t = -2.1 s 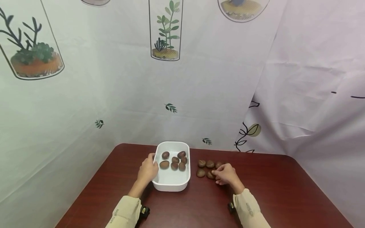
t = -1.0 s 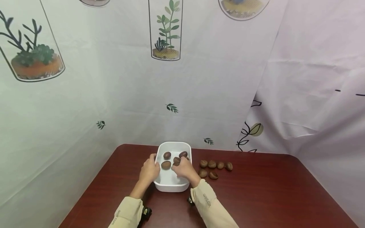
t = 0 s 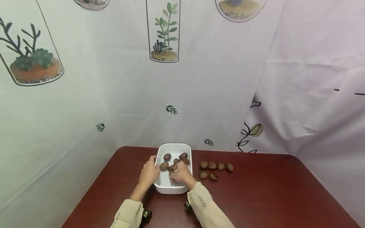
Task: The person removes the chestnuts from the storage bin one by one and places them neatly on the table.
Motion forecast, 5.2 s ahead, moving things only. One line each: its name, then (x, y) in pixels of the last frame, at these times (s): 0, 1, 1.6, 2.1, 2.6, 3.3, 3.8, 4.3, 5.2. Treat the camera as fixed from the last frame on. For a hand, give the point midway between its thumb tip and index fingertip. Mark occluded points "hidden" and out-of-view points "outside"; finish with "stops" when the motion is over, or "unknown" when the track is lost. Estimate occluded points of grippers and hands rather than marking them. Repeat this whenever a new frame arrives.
brown chestnut: hidden (194, 166) (219, 169) (222, 174) stops
right hand: (169, 176) (192, 166) (217, 171) (220, 176) (221, 175) (224, 174) (207, 165) (174, 166) (171, 172)

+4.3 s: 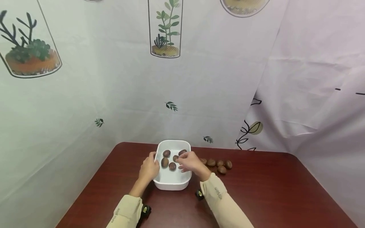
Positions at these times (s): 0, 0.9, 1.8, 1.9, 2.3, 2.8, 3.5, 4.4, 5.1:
brown chestnut: (172, 166) (172, 166) (170, 167) (169, 167) (173, 161) (193, 159) (225, 168) (231, 174) (233, 173)
right hand: (174, 163) (170, 169) (166, 170) (166, 169) (169, 163) (191, 160) (224, 170) (229, 177) (234, 174)

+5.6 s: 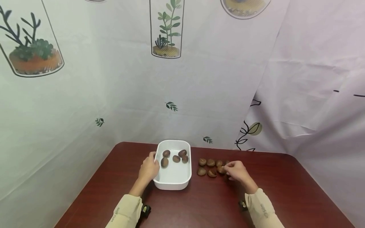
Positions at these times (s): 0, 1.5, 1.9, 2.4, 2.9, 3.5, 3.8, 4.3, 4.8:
brown chestnut: (164, 163) (164, 163) (164, 163) (162, 163) (162, 163) (162, 165) (165, 161) (166, 159) (182, 158)
right hand: (223, 170) (166, 161) (164, 160) (161, 162) (159, 163) (157, 165) (160, 160) (162, 157) (178, 159)

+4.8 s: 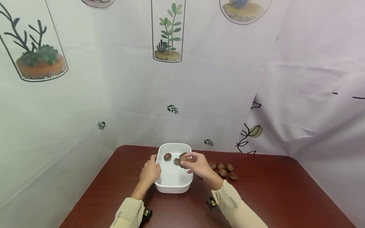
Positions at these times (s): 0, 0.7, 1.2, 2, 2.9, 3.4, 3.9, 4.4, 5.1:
brown chestnut: (184, 160) (203, 172) (205, 181) stops
right hand: (179, 161) (200, 175) (203, 184) (202, 184) (204, 185) (206, 181) (187, 164) (174, 159) (172, 161)

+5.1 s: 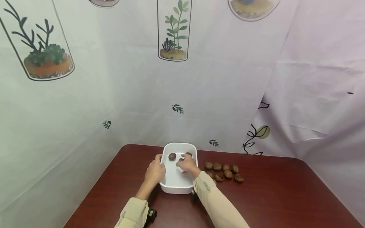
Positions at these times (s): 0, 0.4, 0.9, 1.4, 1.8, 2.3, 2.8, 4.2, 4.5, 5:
brown chestnut: (181, 161) (179, 164) (176, 168) (176, 164) (186, 166) (198, 167) (213, 174) (220, 186) stops
right hand: (176, 161) (175, 164) (171, 172) (171, 167) (181, 168) (194, 171) (210, 177) (218, 186) (201, 170) (182, 158)

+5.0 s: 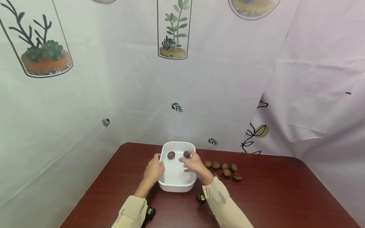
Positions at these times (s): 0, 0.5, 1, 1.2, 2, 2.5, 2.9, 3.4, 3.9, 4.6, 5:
brown chestnut: (187, 161) (185, 161) (182, 162) (179, 165) (177, 165) (195, 168) (216, 173) (225, 182) (228, 185) stops
right hand: (181, 157) (180, 156) (175, 164) (172, 168) (174, 165) (191, 168) (212, 174) (227, 184) (227, 186) (229, 183) (208, 168)

